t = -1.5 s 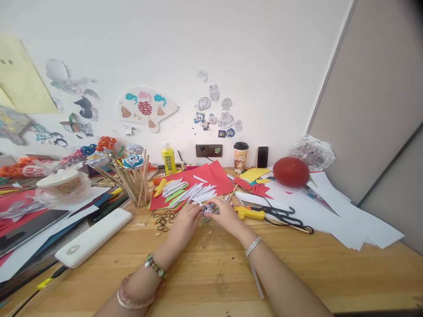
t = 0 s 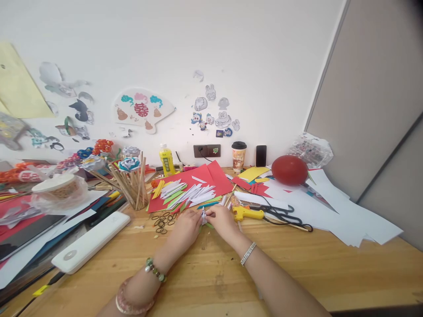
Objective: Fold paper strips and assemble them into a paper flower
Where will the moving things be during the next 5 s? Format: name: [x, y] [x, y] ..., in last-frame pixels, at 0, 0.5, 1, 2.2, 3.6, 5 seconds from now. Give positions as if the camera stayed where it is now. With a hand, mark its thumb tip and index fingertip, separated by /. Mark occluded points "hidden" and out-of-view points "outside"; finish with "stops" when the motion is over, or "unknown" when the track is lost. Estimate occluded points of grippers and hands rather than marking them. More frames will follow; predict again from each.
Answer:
white and green paper flower: [204, 217] [201, 214] [204, 210] [200, 212] [203, 208] [198, 218]
left hand: [203, 218]/[206, 221] [201, 219]/[203, 207] [200, 216]/[196, 195] [198, 207]/[194, 209] [196, 208]/[192, 201] [199, 212]/[200, 208]
right hand: [206, 218]/[203, 216] [214, 207]/[210, 209] [209, 204]/[207, 203] [206, 203]/[207, 207] [209, 203]/[209, 205] [200, 212]/[200, 211]

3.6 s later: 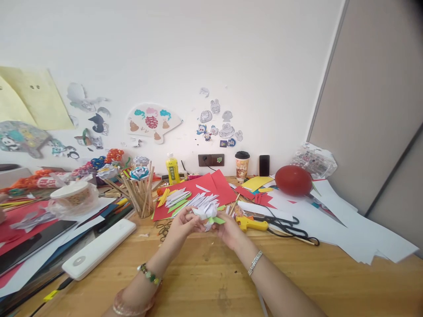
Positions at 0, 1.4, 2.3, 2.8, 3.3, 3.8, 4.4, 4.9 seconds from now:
white and green paper flower: [208, 217] [202, 227] [204, 228] [205, 231] [204, 229] [205, 239] stops
left hand: [201, 217]/[197, 210] [203, 221]/[204, 217] [204, 221]/[204, 219] [203, 221]/[199, 222] [203, 222]/[202, 220] [207, 226]/[202, 226] [208, 229]/[202, 230] [208, 229]/[206, 228]
right hand: [213, 213]/[213, 215] [204, 221]/[204, 220] [207, 222]/[206, 220] [205, 223]/[207, 221] [205, 222]/[205, 223] [206, 229]/[208, 224] [205, 232]/[209, 227] [207, 229]/[212, 227]

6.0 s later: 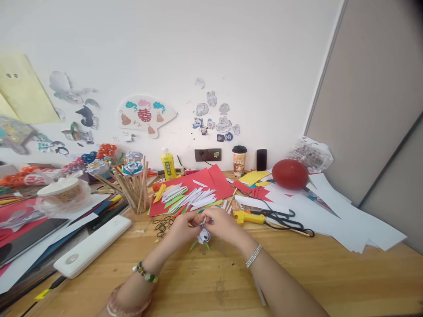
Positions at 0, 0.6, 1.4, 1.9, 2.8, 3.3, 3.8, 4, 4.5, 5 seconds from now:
white and green paper flower: [204, 235] [205, 235] [199, 231] [197, 227] [195, 228] [194, 225] [192, 226] [192, 226] [188, 223] [192, 220]
left hand: [200, 227]/[198, 229] [205, 226]/[200, 228] [203, 214]/[198, 219] [199, 210]/[196, 217] [194, 210]/[193, 216] [194, 208]/[191, 214] [193, 208]/[190, 215] [192, 207]/[190, 215] [186, 205]/[185, 212] unknown
right hand: [208, 224]/[201, 225] [206, 224]/[202, 225] [201, 221]/[197, 221] [202, 214]/[196, 221] [199, 216]/[198, 230] [199, 215]/[193, 222] [198, 217]/[192, 225] [200, 216]/[192, 220] [193, 226]/[188, 211] [197, 224]/[198, 203]

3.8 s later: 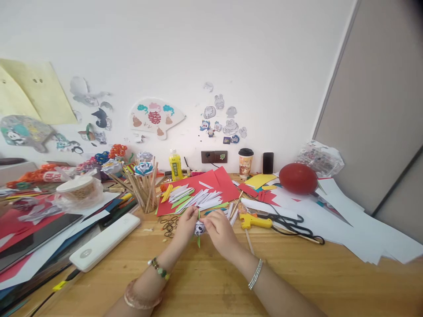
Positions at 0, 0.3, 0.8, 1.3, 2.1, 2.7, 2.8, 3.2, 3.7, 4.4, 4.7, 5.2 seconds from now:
white and green paper flower: [200, 227] [199, 226] [196, 224] [200, 221] [206, 215] [206, 215] [204, 211] [196, 205] [196, 202] [199, 205] stops
yellow hot glue gun: [254, 221] [254, 221] [254, 221] [254, 221] [254, 221] [254, 221] [248, 219] [245, 215] [253, 193] [237, 203] stops
right hand: [206, 218]/[200, 226] [208, 217]/[199, 221] [201, 227]/[196, 212] [205, 225]/[206, 204] [211, 215]/[209, 209] [234, 213]/[228, 206] [246, 218]/[239, 212] [252, 214]/[245, 208] [252, 189]/[244, 196] [235, 205]/[230, 216] [233, 206]/[231, 218] [234, 204]/[233, 219]

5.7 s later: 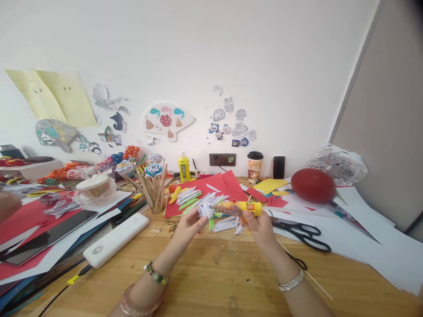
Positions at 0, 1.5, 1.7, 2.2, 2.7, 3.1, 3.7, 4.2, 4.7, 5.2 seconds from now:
white and green paper flower: [208, 209] [213, 215] [213, 215] [212, 215] [212, 216] [214, 218] [213, 221] [212, 221] [211, 218] [216, 221]
yellow hot glue gun: [245, 208] [268, 226] stops
left hand: [209, 216]/[212, 207] [212, 221]/[212, 209] [213, 222]/[212, 209] [213, 221]/[212, 209] [213, 222]/[212, 211] [214, 224]/[214, 212] [215, 227]/[215, 215] [215, 227]/[213, 216] [214, 225]/[212, 214] [217, 228]/[217, 214]
right hand: [243, 209]/[243, 226] [233, 216]/[225, 209] [228, 221]/[220, 213] [225, 223]/[218, 215] [224, 223]/[217, 217] [223, 221]/[219, 220] [222, 224]/[218, 223] [222, 225]/[218, 223] [223, 225]/[217, 220] [225, 220]/[222, 218]

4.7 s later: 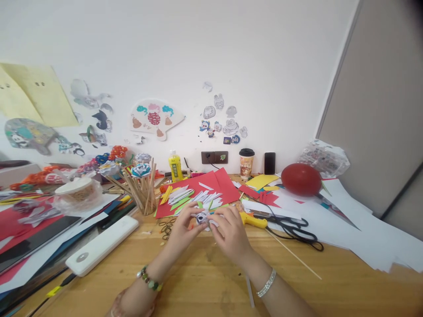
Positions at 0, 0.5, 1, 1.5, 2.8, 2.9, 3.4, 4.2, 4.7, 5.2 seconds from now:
white and green paper flower: [202, 217] [206, 219] [209, 225] [210, 223] [211, 220] [211, 220] [206, 217] [198, 210] stops
yellow hot glue gun: [254, 220] [254, 220] [254, 220] [254, 220] [254, 220] [254, 220] [242, 218] [238, 213] stops
left hand: [205, 224]/[204, 213] [208, 227]/[208, 213] [211, 232]/[212, 219] [211, 231]/[212, 217] [213, 227]/[212, 214] [212, 226]/[212, 214] [207, 222]/[208, 212] [199, 216]/[197, 205] stops
right hand: [214, 223]/[208, 219] [215, 218]/[213, 217] [214, 222]/[213, 211] [219, 218]/[216, 215] [219, 218]/[216, 219] [221, 216]/[217, 217] [254, 218]/[250, 214] [232, 219]/[231, 214] [230, 222]/[228, 218] [231, 222]/[228, 216]

